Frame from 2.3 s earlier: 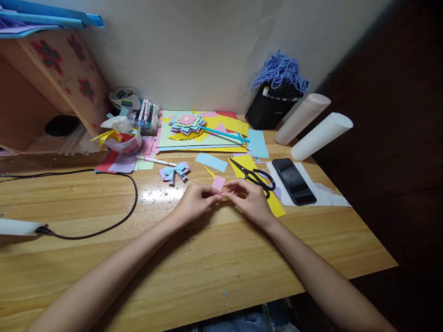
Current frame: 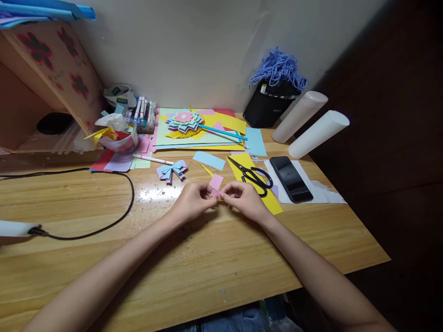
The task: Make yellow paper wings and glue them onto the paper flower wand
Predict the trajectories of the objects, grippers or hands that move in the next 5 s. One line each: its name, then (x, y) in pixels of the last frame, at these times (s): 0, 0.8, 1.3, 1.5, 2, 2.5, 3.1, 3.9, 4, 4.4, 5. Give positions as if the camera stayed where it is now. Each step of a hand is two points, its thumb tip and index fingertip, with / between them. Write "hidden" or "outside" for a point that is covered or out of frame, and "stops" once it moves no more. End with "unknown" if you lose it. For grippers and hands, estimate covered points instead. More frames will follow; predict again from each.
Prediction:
left hand: (218, 198)/(217, 199) (220, 185)/(222, 192) (219, 186)/(224, 192) (219, 187)/(223, 191) (217, 187)/(212, 192) (218, 190)/(219, 191) (221, 192)/(223, 196) stops
right hand: (218, 195)/(221, 197) (223, 190)/(222, 191) (220, 190)/(222, 190) (220, 191)/(222, 191) (223, 190)/(222, 186) (223, 193)/(220, 191) (221, 191)/(222, 193) (221, 190)/(225, 190) (221, 191)/(225, 190) (220, 193)/(227, 187) (219, 195)/(229, 189)

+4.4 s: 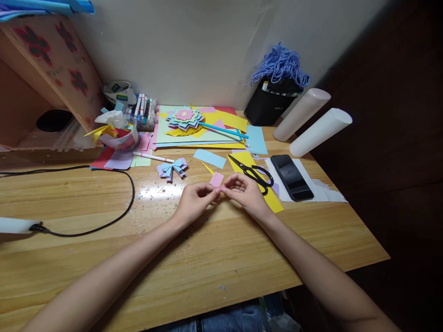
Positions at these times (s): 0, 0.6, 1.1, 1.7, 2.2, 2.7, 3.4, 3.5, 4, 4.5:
right hand: (220, 191)/(227, 185) (219, 193)/(230, 187) (221, 192)/(229, 185) (221, 191)/(223, 185) (224, 190)/(221, 188) (226, 187)/(225, 188) (224, 194)/(217, 190) (224, 193)/(218, 190) (224, 196)/(219, 193) (224, 197)/(218, 194)

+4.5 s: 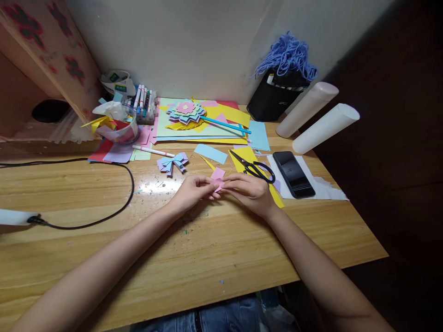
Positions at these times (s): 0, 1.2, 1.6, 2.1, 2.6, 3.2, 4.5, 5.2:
left hand: (223, 185)/(222, 188) (214, 190)/(207, 192) (214, 189)/(206, 191) (214, 187)/(206, 191) (214, 190)/(210, 190) (215, 187)/(207, 190) (211, 188)/(211, 187) (216, 189)/(213, 189)

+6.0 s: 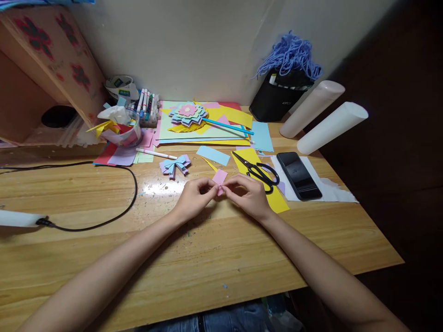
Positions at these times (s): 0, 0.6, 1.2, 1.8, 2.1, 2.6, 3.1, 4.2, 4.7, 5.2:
left hand: (221, 187)/(221, 193) (218, 188)/(217, 193) (220, 184)/(217, 191) (220, 190)/(219, 194) (222, 196)/(217, 198) (223, 191)/(220, 194) (223, 195)/(221, 199) (220, 182)/(215, 187) (222, 188)/(216, 182) (221, 189)/(215, 181)

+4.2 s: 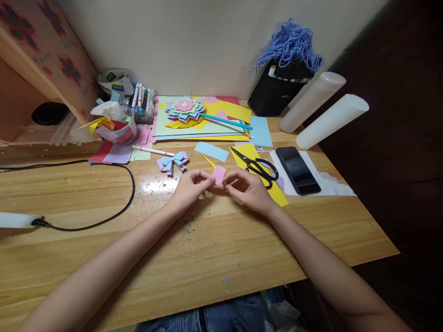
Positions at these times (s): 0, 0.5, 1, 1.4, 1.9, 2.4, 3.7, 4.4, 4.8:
small folded pink paper piece: (219, 182) (219, 185) (219, 183) (220, 183) (219, 182) (219, 182) (219, 183) (222, 183) (224, 190)
left hand: (218, 179)/(214, 183) (220, 185)/(214, 178) (220, 186)/(213, 178) (221, 188)/(215, 180) (224, 188)/(214, 177) (224, 186)/(214, 179) (221, 186)/(217, 176) (224, 181)/(222, 189) (225, 189)/(223, 194)

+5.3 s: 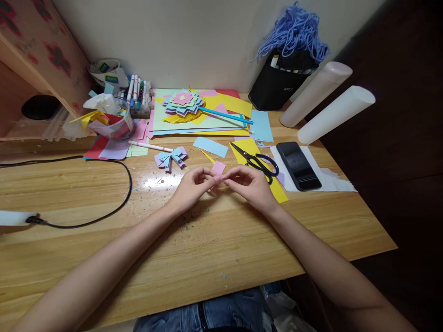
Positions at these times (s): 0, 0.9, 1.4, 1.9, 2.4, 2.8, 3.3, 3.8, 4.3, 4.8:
small folded pink paper piece: (221, 179) (221, 186) (219, 186) stops
left hand: (223, 178)/(219, 180) (219, 191)/(216, 189) (215, 189)/(214, 189) (216, 189)/(215, 191) (218, 188)/(214, 189) (218, 188)/(215, 190) (217, 188)/(215, 190) (216, 188)/(213, 188) stops
right hand: (223, 181)/(223, 180) (225, 187)/(221, 188) (224, 189)/(220, 189) (223, 188)/(221, 189) (221, 187)/(222, 189) (221, 187)/(223, 189) (221, 187)/(223, 189) (220, 186)/(224, 189) (222, 185)/(218, 186) (222, 189)/(219, 193)

